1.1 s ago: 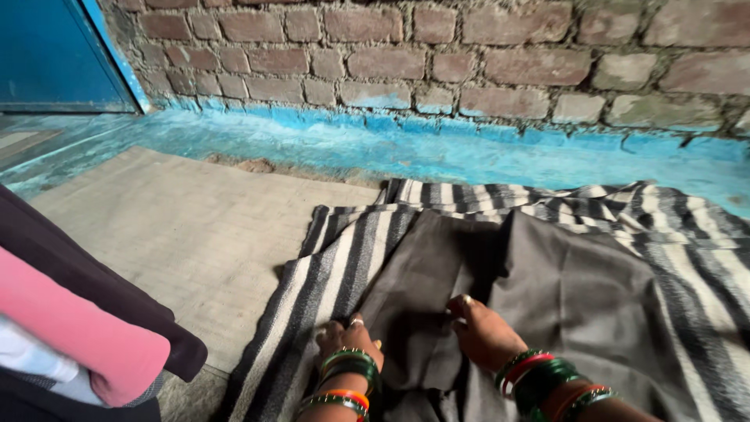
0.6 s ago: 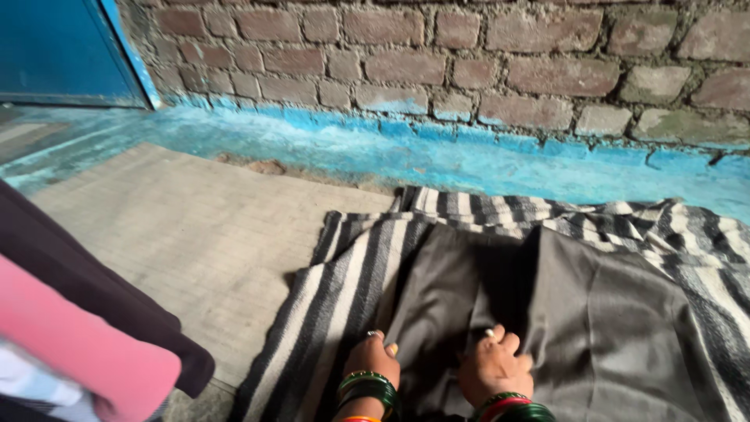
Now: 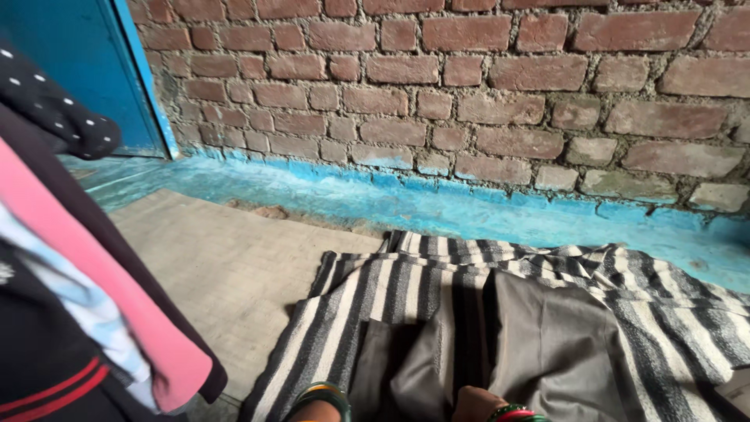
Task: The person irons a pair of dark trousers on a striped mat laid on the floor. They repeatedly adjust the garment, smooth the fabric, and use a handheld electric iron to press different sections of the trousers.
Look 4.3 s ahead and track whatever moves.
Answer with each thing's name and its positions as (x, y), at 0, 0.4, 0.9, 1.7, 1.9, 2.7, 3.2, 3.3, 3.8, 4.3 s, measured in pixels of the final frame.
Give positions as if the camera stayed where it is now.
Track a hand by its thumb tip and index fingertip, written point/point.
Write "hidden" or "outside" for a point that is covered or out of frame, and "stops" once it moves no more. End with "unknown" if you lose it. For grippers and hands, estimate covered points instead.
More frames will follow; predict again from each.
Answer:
dark grey trousers: (498, 358) (501, 375) (503, 402) (490, 380) (496, 382) (489, 391) stops
white and purple electric iron: hidden hidden (734, 398) hidden hidden outside outside outside outside (662, 377)
left hand: (366, 411)/(360, 386) outside/(373, 401) outside/(380, 399) (416, 346)/(410, 316) (437, 361)/(422, 336) outside/(742, 381) outside outside/(744, 375) outside/(744, 366) (552, 334)/(535, 319)
right hand: (456, 398)/(464, 377) (454, 418)/(451, 380) outside/(470, 410) (473, 336)/(469, 306) (475, 368)/(465, 346) outside outside outside outside (641, 331)/(652, 336)

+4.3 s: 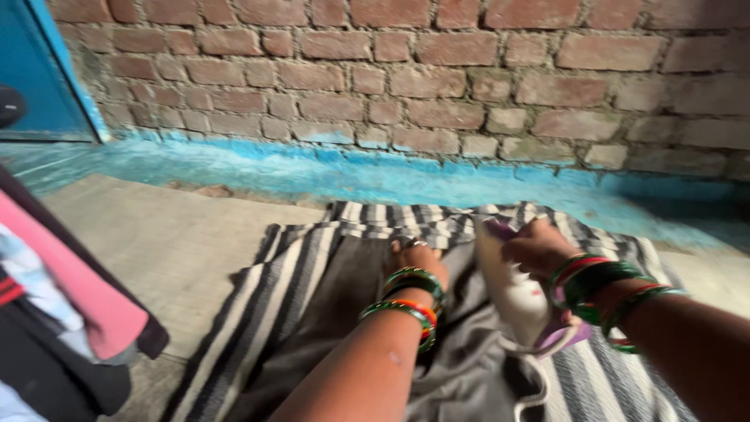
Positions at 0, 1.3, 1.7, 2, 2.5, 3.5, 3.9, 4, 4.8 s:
white and purple electric iron: (525, 291) (376, 312) (369, 295) (371, 318) (359, 287) (392, 281) (402, 315) (406, 332) (372, 321)
left hand: (437, 261)/(428, 252) (333, 352)/(309, 315) (325, 369)/(302, 312) (327, 347)/(305, 318) (327, 348)/(306, 315) (348, 311)/(335, 285) (347, 320)/(332, 293) (344, 325)/(328, 297) (312, 315)/(306, 299)
right hand: (504, 253)/(514, 258) (354, 288)/(362, 268) (354, 277)/(357, 256) (352, 294)/(355, 269) (346, 269)/(347, 250) (387, 253)/(394, 239) (396, 291)/(396, 266) (399, 310)/(401, 287) (355, 303)/(362, 274)

